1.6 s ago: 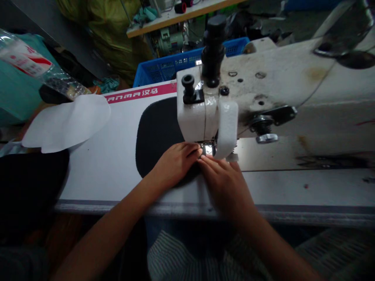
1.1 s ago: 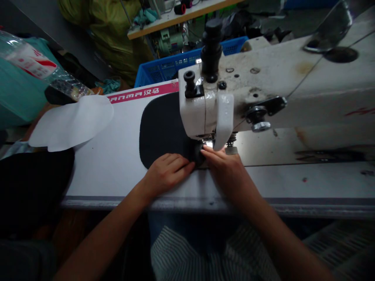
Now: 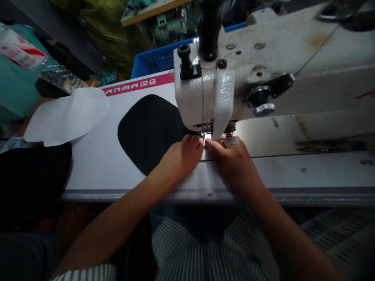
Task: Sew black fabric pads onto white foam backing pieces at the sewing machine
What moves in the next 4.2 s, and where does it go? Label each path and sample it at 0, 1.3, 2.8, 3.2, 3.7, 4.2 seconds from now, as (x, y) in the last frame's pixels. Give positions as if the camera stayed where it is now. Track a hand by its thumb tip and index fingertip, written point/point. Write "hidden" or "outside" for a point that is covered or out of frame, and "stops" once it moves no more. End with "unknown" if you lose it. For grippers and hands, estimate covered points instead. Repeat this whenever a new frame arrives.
black fabric pad: (157, 134) (157, 151) (157, 152) (158, 152) (158, 147) (157, 144)
left hand: (198, 147)/(199, 145) (189, 171)/(192, 149) (179, 178)/(192, 171) (184, 184)/(194, 171) (194, 158)/(201, 147) (188, 150)/(198, 148)
right hand: (214, 148)/(206, 143) (213, 172)/(203, 164) (194, 194)/(191, 182) (197, 188)/(194, 176) (203, 176)/(198, 165) (208, 149)/(203, 140)

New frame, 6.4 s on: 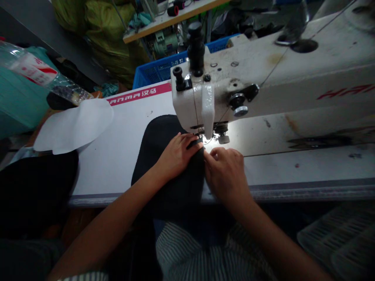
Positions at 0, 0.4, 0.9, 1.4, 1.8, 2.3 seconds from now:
black fabric pad: (168, 166) (170, 162) (171, 156) (173, 155) stops
left hand: (194, 151)/(201, 145) (195, 153)/(202, 146) (185, 206)/(192, 182) (174, 198)/(192, 185) (172, 194)/(188, 180) (180, 198)/(193, 182)
right hand: (206, 161)/(204, 157) (205, 163)/(203, 159) (198, 197)/(196, 192) (203, 205)/(200, 200) (204, 205)/(198, 197) (208, 203)/(203, 192)

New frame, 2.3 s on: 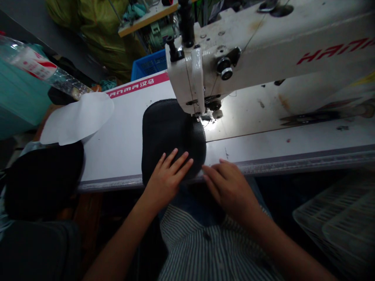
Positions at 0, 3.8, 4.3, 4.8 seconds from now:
black fabric pad: (173, 142) (161, 120) stops
dark grey fabric pad: hidden hidden (168, 184) (173, 191)
white foam backing piece: hidden hidden (265, 192) (238, 233)

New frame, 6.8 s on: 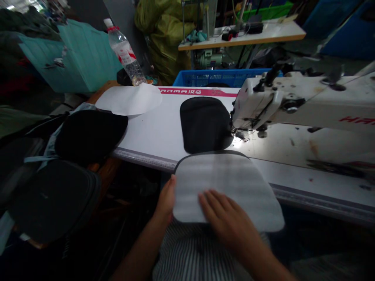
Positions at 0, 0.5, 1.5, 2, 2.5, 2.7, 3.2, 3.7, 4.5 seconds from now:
black fabric pad: (205, 125) (205, 125) (205, 125) (208, 124) (211, 118) (210, 120) (207, 130) stops
white foam backing piece: (226, 191) (234, 194) (235, 208) (287, 217) (248, 200) (244, 185) (230, 175) (225, 167) hidden
left hand: (179, 176)/(183, 175) (172, 180)/(181, 180) (199, 177)/(198, 167) (201, 152)/(207, 147) (206, 138)/(207, 140) (209, 146)/(210, 145) (221, 161)/(222, 158) (199, 147)/(193, 156) (194, 144)/(188, 156)

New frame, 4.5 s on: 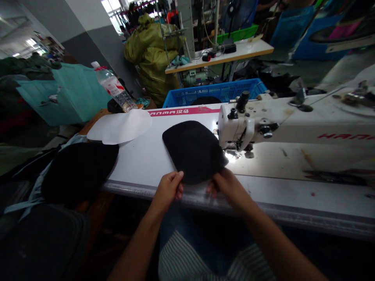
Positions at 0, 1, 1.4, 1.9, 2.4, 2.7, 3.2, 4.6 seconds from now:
black fabric pad: (193, 151) (193, 149) (194, 149) (189, 149) (190, 158) (190, 159) (190, 157) (190, 148)
left hand: (184, 170)/(180, 183) (213, 172)/(222, 167) (212, 172)/(220, 165) (221, 167)/(224, 158) (215, 173)/(220, 161) (220, 174)/(227, 165) (219, 168)/(225, 159) (218, 167)/(223, 159)
right hand: (209, 169)/(206, 176) (223, 179)/(220, 176) (223, 178)/(220, 175) (233, 165)/(225, 158) (227, 176)/(224, 173) (226, 180)/(224, 174) (226, 179)/(224, 173) (225, 180)/(220, 171)

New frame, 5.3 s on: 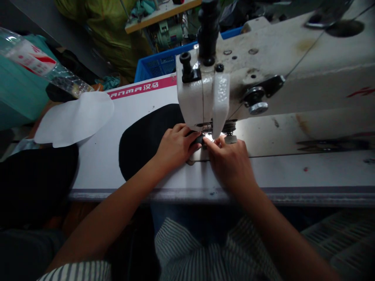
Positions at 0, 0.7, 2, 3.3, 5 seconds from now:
black fabric pad: (157, 143) (162, 169) (176, 172) hidden hidden
thin white lining sheet: (83, 119) (83, 119) (83, 119) (71, 120) (78, 120)
left hand: (199, 145)/(199, 134) (191, 148)/(201, 142) (199, 228)/(204, 203) (97, 120)/(93, 119) (82, 121)/(84, 121)
right hand: (211, 148)/(205, 139) (214, 147)/(210, 145) (212, 149)/(206, 142) (198, 170)/(188, 164) (197, 170)/(186, 166)

